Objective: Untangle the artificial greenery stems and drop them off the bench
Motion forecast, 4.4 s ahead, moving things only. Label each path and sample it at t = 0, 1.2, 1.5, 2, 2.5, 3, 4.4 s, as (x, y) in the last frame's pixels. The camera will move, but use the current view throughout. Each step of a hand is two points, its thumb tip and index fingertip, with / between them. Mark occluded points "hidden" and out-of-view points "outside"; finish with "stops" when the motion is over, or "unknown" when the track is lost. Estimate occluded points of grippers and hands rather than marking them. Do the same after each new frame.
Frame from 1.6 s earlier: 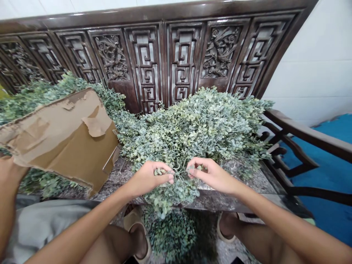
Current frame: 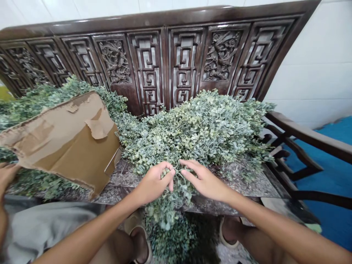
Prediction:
bunch of artificial greenery stems: (168, 202) (168, 206) (169, 206) (165, 210) (162, 214) (133, 216) (149, 197)
small artificial greenery sprig: hidden hidden hidden hidden hidden (190, 177) (179, 191)
left hand: (176, 171)/(175, 176) (175, 176)/(182, 170) (178, 175)/(180, 179) (177, 182)/(173, 187) (169, 181)/(163, 186) (153, 186)/(145, 191) (161, 167)/(164, 172)
right hand: (183, 171)/(177, 163) (182, 176)/(186, 178) (183, 179)/(183, 180) (183, 183)/(185, 189) (186, 199)/(190, 204) (204, 165)/(207, 173) (180, 175)/(176, 179)

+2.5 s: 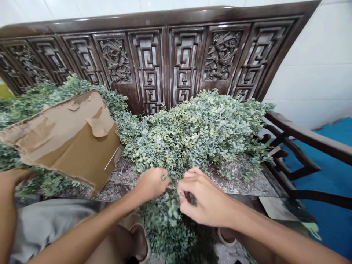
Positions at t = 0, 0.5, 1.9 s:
bunch of artificial greenery stems: (162, 211) (133, 214) (150, 194)
small artificial greenery sprig: hidden (189, 175) (179, 189)
left hand: (169, 180)/(163, 184) (153, 185)/(145, 189) (162, 166)/(164, 171)
right hand: (186, 197)/(190, 202) (203, 164)/(207, 171) (180, 173)/(176, 178)

